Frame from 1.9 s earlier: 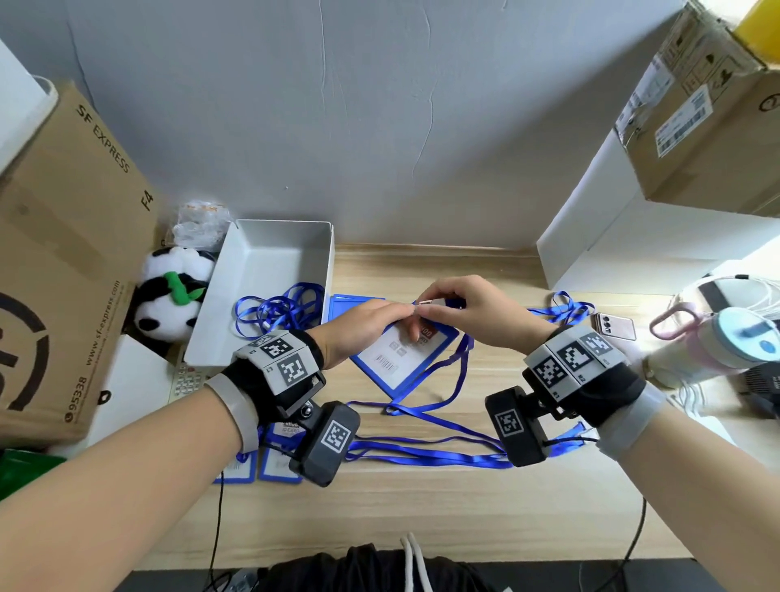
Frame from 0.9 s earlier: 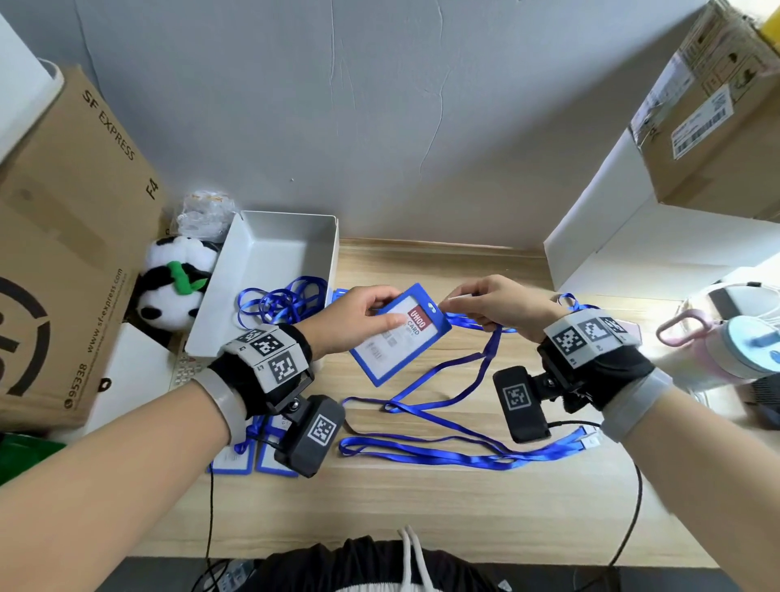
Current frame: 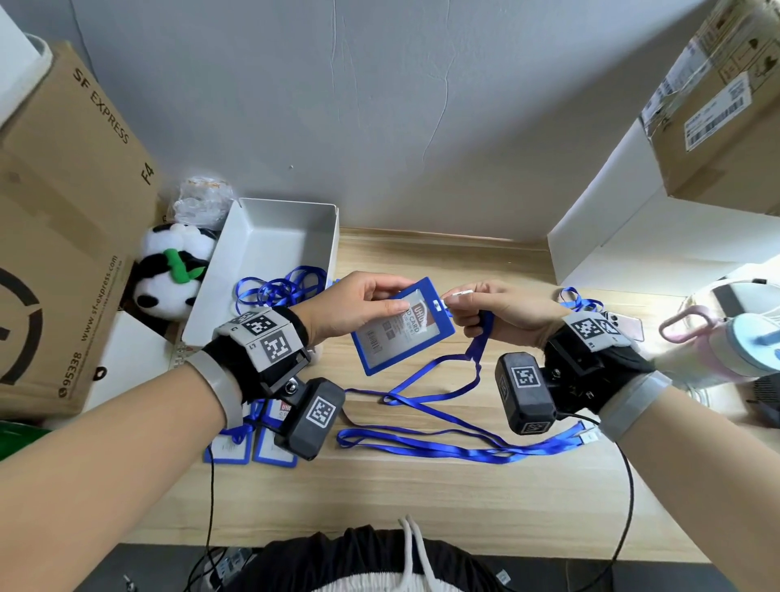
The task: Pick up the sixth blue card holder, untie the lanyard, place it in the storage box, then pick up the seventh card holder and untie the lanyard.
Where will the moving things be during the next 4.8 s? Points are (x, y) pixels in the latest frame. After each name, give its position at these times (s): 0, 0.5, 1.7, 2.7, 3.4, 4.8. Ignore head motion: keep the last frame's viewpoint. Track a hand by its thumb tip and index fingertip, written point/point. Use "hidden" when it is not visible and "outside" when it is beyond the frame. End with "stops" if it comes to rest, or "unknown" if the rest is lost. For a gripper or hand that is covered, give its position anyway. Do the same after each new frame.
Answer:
blue card holder: (402, 325) (398, 324) (388, 324) (394, 265) (353, 278) (359, 297)
blue lanyard with white clip: (451, 372) (447, 370) (449, 369) (461, 361) (501, 303) (490, 297)
left hand: (407, 304)/(425, 285) (404, 303)/(420, 282) (396, 297)/(410, 281) (375, 266)/(378, 261) (332, 293)/(344, 283) (363, 308)/(356, 316)
right hand: (444, 302)/(449, 312) (442, 298)/(451, 309) (431, 298)/(428, 305) (449, 288)/(454, 299) (597, 325)/(586, 343) (554, 328)/(572, 314)

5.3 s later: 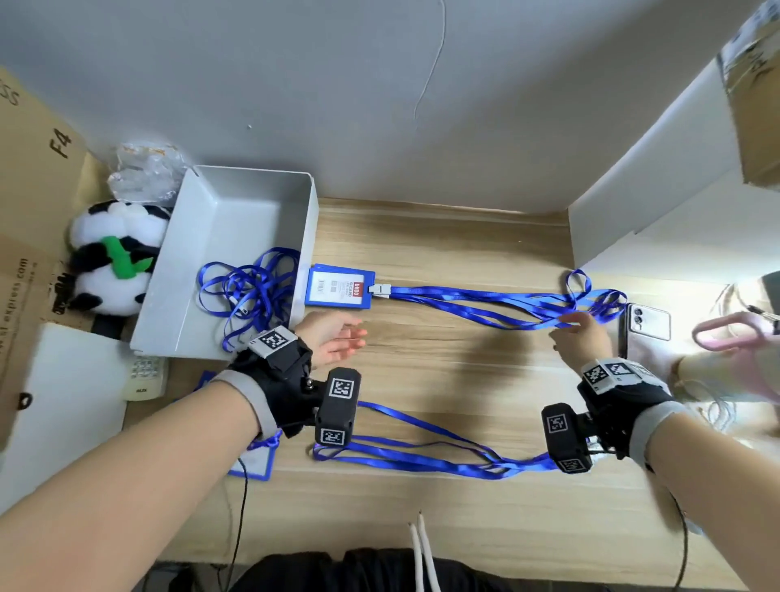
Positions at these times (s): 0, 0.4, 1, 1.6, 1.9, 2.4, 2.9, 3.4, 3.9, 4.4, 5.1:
blue card holder: (242, 454) (242, 454) (242, 454) (302, 412) (355, 369) (394, 334) (339, 307) (390, 374) (342, 303) (355, 303) (351, 366)
blue lanyard: (243, 445) (243, 445) (243, 445) (308, 409) (364, 364) (434, 337) (448, 313) (403, 372) (469, 354) (422, 377) (434, 391)
left hand: (362, 322)/(361, 321) (302, 366)/(307, 366) (228, 427)/(239, 420) (301, 394)/(305, 377) (359, 333)/(357, 322) (381, 322)/(398, 282) (333, 296)/(325, 282) (391, 330)/(411, 314) (340, 277)/(344, 267) (353, 274)/(363, 260) (412, 307)/(411, 308)
right hand: (558, 333)/(557, 324) (410, 380)/(403, 385) (278, 427)/(289, 418) (333, 389)/(343, 387) (387, 355)/(393, 349) (470, 292)/(464, 305) (531, 244)/(539, 267) (442, 254)/(397, 264) (434, 302)/(441, 299) (420, 259)/(422, 311) (404, 277)/(415, 300)

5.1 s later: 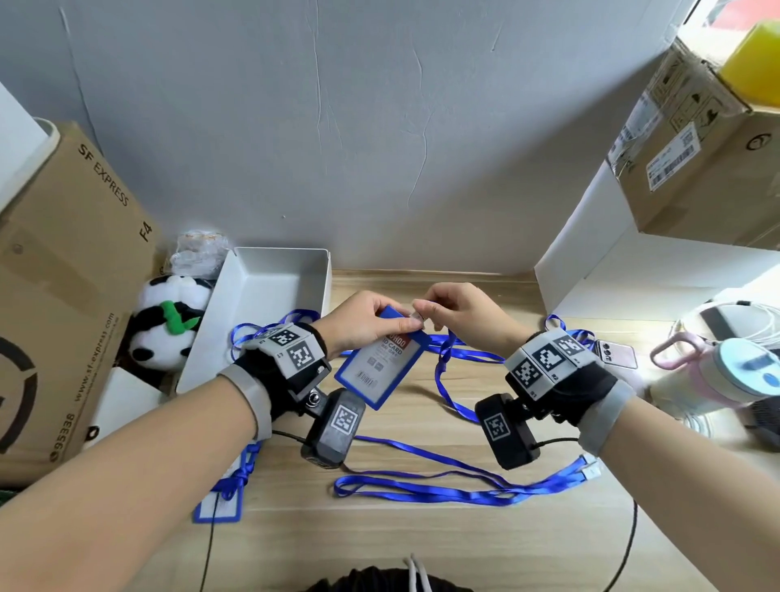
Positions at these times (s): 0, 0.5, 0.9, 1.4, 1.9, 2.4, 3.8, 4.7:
blue card holder: (383, 360) (401, 363) (395, 340) (394, 350) (392, 350) (377, 344) (401, 345) (282, 334)
blue lanyard: (445, 376) (447, 387) (457, 376) (459, 385) (453, 384) (449, 382) (425, 323) (350, 304)
left hand: (422, 322)/(421, 327) (427, 320)/(429, 329) (412, 323)/(418, 314) (411, 334)/(422, 323) (407, 335)/(421, 323) (391, 326)/(399, 299) (420, 321)/(418, 339) (274, 305)/(283, 316)
right hand: (414, 302)/(423, 319) (419, 292)/(429, 325) (432, 282)/(442, 296) (431, 324)/(426, 337) (427, 323)/(428, 338) (436, 305)/(423, 314) (451, 198)/(434, 181) (352, 318)/(352, 326)

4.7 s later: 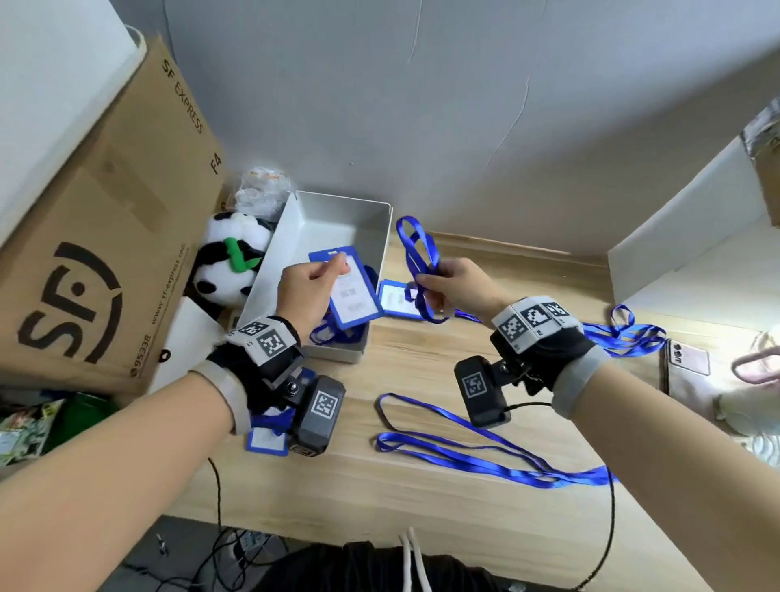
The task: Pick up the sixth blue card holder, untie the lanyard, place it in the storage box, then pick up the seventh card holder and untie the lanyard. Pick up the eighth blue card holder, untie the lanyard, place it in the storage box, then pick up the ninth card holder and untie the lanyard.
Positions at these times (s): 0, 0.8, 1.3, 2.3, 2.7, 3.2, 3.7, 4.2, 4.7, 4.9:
blue card holder: (347, 288) (306, 319) (427, 374) (477, 431) (488, 416) (483, 365) (451, 342) (465, 349) (459, 343) (458, 344)
blue lanyard: (422, 266) (341, 288) hidden hidden hidden hidden hidden hidden hidden hidden
blue lanyard with white clip: (481, 439) (481, 439) (481, 439) (519, 467) (522, 452) (491, 404) (469, 370) (473, 374) stops
left hand: (343, 256)/(350, 269) (293, 307)/(283, 282) (430, 355)/(433, 345) (483, 414)/(482, 410) (494, 400)/(494, 390) (492, 332)/(510, 347) (469, 263)/(477, 316) (479, 287)/(486, 325) (480, 299)/(483, 319) (482, 301)/(485, 323)
right hand: (421, 280)/(421, 290) (368, 304)/(362, 308) (521, 394)/(515, 400) (620, 472)/(614, 475) (614, 433)/(597, 425) (549, 342)/(532, 360) (490, 303)/(477, 298) (503, 311)/(485, 308) (489, 312)/(479, 308) (491, 308)/(492, 326)

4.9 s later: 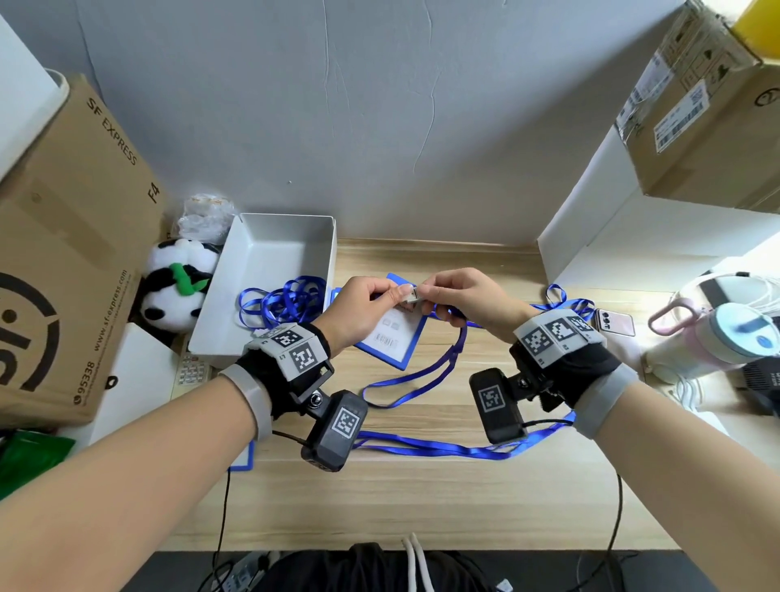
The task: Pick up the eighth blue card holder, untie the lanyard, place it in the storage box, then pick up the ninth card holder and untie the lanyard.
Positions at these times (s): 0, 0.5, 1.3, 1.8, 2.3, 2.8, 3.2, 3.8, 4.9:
blue card holder: (394, 326) (392, 323) (411, 305) (394, 309) (392, 305) (389, 307) (386, 308) (388, 306) (374, 282)
blue lanyard with white clip: (431, 370) (431, 372) (437, 358) (435, 352) (435, 355) (433, 353) (432, 354) (431, 355) (490, 293)
left hand: (409, 284)/(415, 304) (413, 285)/(413, 305) (412, 280)/(417, 297) (405, 288)/(408, 276) (401, 280)/(413, 276) (399, 281)/(410, 277) (394, 280)/(405, 279) (393, 278)/(399, 281) (361, 296)/(359, 281)
right hand: (418, 289)/(420, 305) (422, 293)/(423, 305) (416, 279)/(417, 281) (435, 267)/(431, 274) (428, 290)/(425, 299) (430, 293)/(428, 299) (413, 288)/(415, 293) (431, 274)/(426, 282) (564, 284)/(557, 295)

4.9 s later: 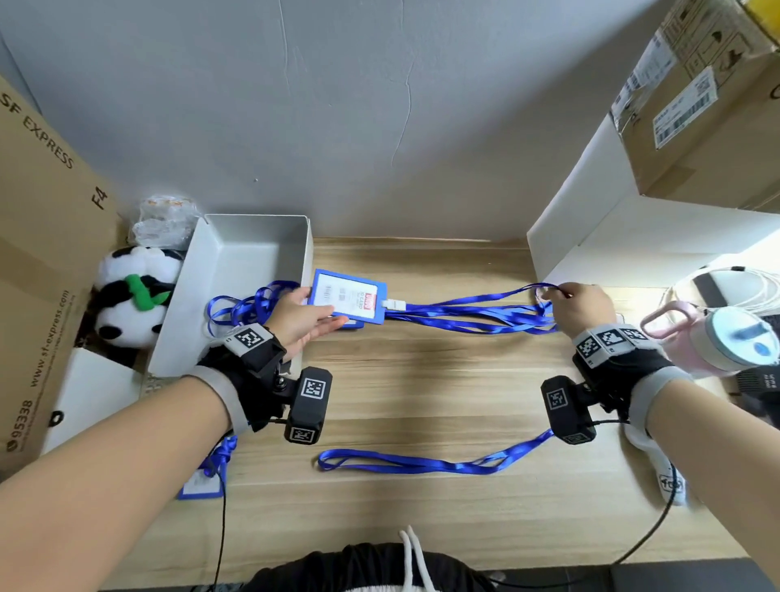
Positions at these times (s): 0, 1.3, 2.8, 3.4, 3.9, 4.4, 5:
blue card holder: (347, 297) (341, 300) (320, 321) stops
blue lanyard with white clip: (475, 299) (475, 330) (507, 311) stops
blue card holder wrapped in lanyard: hidden hidden (185, 466) (241, 462) (313, 386) (369, 330) (369, 290)
left hand: (334, 310)/(332, 293) (329, 328)/(339, 323) (210, 437)/(202, 448) (259, 443)/(260, 436) (349, 366)/(345, 347) (388, 308)/(389, 295) (377, 281)/(381, 264)
right hand: (553, 290)/(545, 302) (543, 328)/(553, 320) (297, 428)/(293, 435) (291, 449)/(289, 440) (360, 363)/(370, 361) (406, 312)/(423, 316) (428, 256)/(436, 270)

